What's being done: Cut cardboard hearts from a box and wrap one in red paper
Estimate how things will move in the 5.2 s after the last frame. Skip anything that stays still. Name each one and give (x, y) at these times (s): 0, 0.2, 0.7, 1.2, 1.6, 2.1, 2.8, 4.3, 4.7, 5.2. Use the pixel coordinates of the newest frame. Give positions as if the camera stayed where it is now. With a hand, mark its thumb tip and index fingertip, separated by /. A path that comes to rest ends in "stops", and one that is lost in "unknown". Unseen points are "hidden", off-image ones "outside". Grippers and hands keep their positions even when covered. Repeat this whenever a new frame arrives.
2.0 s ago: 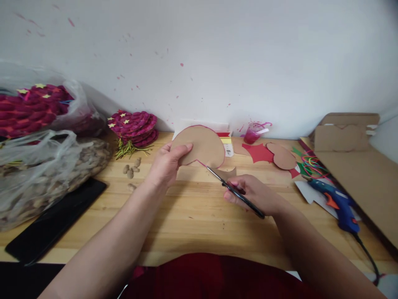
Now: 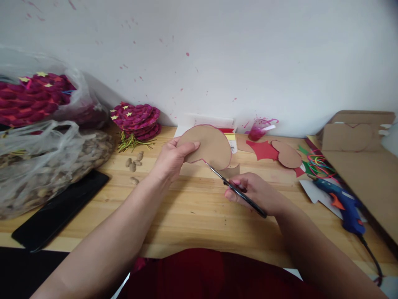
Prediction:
right hand: (220, 198)/(242, 197) (221, 198)/(241, 198) (220, 199)/(241, 197) (220, 198)/(242, 198) (218, 197)/(240, 198) (217, 199)/(239, 198) (217, 196)/(238, 198) (214, 194)/(235, 196) stops

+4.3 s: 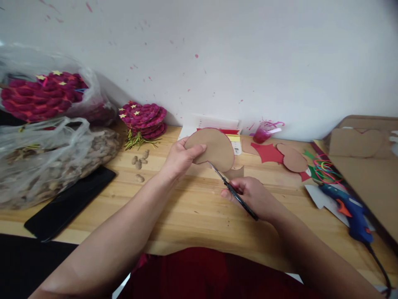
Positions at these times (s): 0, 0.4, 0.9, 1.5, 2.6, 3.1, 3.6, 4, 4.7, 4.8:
cardboard heart with white and orange back: (210, 149) (210, 150) (210, 152) (209, 137) (217, 168) stops
black-handled scissors: (231, 189) (232, 189) (231, 188) (245, 169) stops
left hand: (209, 146)/(204, 140) (210, 148)/(206, 141) (211, 150)/(205, 146) (207, 141)/(201, 138) (222, 154)/(217, 153) stops
right hand: (219, 195)/(239, 198) (219, 193)/(241, 199) (218, 192)/(241, 199) (228, 175)/(239, 180) (239, 169)/(240, 183) (234, 170)/(242, 184) stops

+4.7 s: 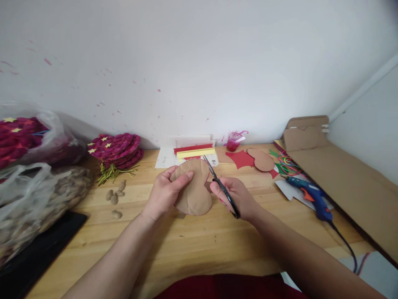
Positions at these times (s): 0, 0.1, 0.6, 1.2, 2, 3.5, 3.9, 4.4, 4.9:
cardboard heart with white and orange back: (193, 188) (194, 187) (194, 181) (198, 183) (196, 180) (186, 165) (183, 164) stops
black-handled scissors: (218, 183) (219, 182) (219, 180) (220, 181) (224, 172) (220, 180) (218, 185) stops
left hand: (195, 172)/(192, 171) (195, 171)/(192, 170) (193, 170)/(191, 167) (197, 173)/(193, 169) (191, 170)/(188, 162) (191, 169)/(185, 161) (188, 167)/(183, 158) stops
right hand: (209, 184)/(222, 197) (208, 183)/(220, 196) (207, 183)/(218, 194) (207, 184)/(218, 195) (218, 168)/(222, 192) (208, 185)/(218, 195) (208, 189)/(216, 198) stops

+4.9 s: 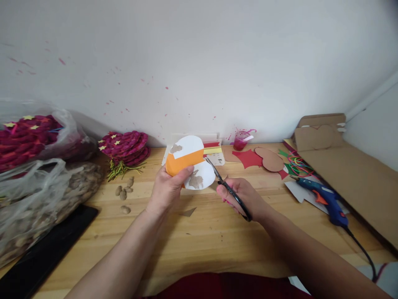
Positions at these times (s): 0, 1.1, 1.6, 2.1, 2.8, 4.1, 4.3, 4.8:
cardboard heart with white and orange back: (190, 163) (190, 161) (198, 176) (193, 186) (185, 184) stops
black-handled scissors: (225, 184) (234, 170) (222, 175) (233, 168) (228, 174) (218, 181) (219, 181) (220, 179)
curved cardboard scrap: (214, 186) (214, 186) (214, 186) (219, 167) (212, 174) outside outside hidden
small triangular cardboard scrap: (189, 213) (189, 213) (189, 213) (189, 213) (192, 214) outside outside hidden
left hand: (195, 167)/(190, 159) (195, 167)/(188, 157) (184, 182)/(192, 180) (192, 200)/(190, 176) (188, 215)/(188, 217) outside outside outside
right hand: (214, 187)/(230, 198) (220, 175)/(230, 185) (222, 187)/(226, 185) (222, 176)/(234, 177) (217, 184)/(225, 183) (208, 194)/(214, 192) (208, 189)/(214, 192) (208, 186)/(215, 189)

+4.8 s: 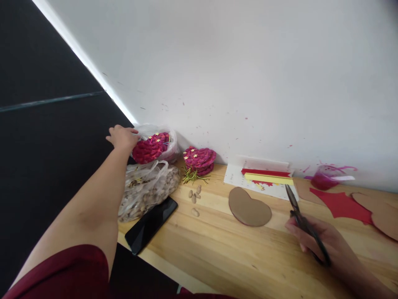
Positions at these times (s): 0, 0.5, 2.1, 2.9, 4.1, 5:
cardboard heart with white and orange back: (249, 208) (249, 208) (249, 208) (273, 233) (266, 231) (272, 236)
black-handled scissors: (301, 220) (302, 220) (301, 221) (316, 213) (311, 206) (305, 208)
left hand: (142, 130)/(135, 134) (139, 137)/(136, 135) (201, 166)/(197, 162) (288, 276)/(288, 257) (264, 197)/(260, 184) (258, 230)/(256, 216)
right hand: (283, 223)/(290, 229) (284, 223)/(290, 230) (282, 223)/(288, 229) (315, 220)/(320, 221) (319, 217)/(316, 204) (313, 219)/(311, 207)

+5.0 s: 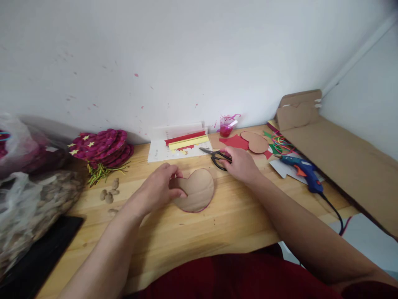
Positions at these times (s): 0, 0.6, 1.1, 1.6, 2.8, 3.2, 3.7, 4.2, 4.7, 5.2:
cardboard heart with white and orange back: (194, 190) (198, 194) (204, 184) stops
flattened cardboard box: (348, 158) (348, 158) (348, 158) (348, 158) (348, 158) (348, 158) (364, 160) (361, 147) (376, 136) outside
left hand: (182, 192)/(179, 181) (184, 174)/(185, 176) (195, 185)/(195, 173) (192, 184)/(191, 173) (192, 187)/(193, 174) (194, 187)/(193, 173) (192, 187)/(191, 173) (194, 188)/(195, 176) (194, 188)/(194, 174) (226, 158)/(220, 149)
right hand: (222, 161)/(220, 153) (219, 162)/(217, 154) (219, 156)/(218, 153) (244, 158)/(243, 151) (331, 181)/(328, 178) (354, 203)/(344, 175) (374, 223)/(350, 180) outside outside outside

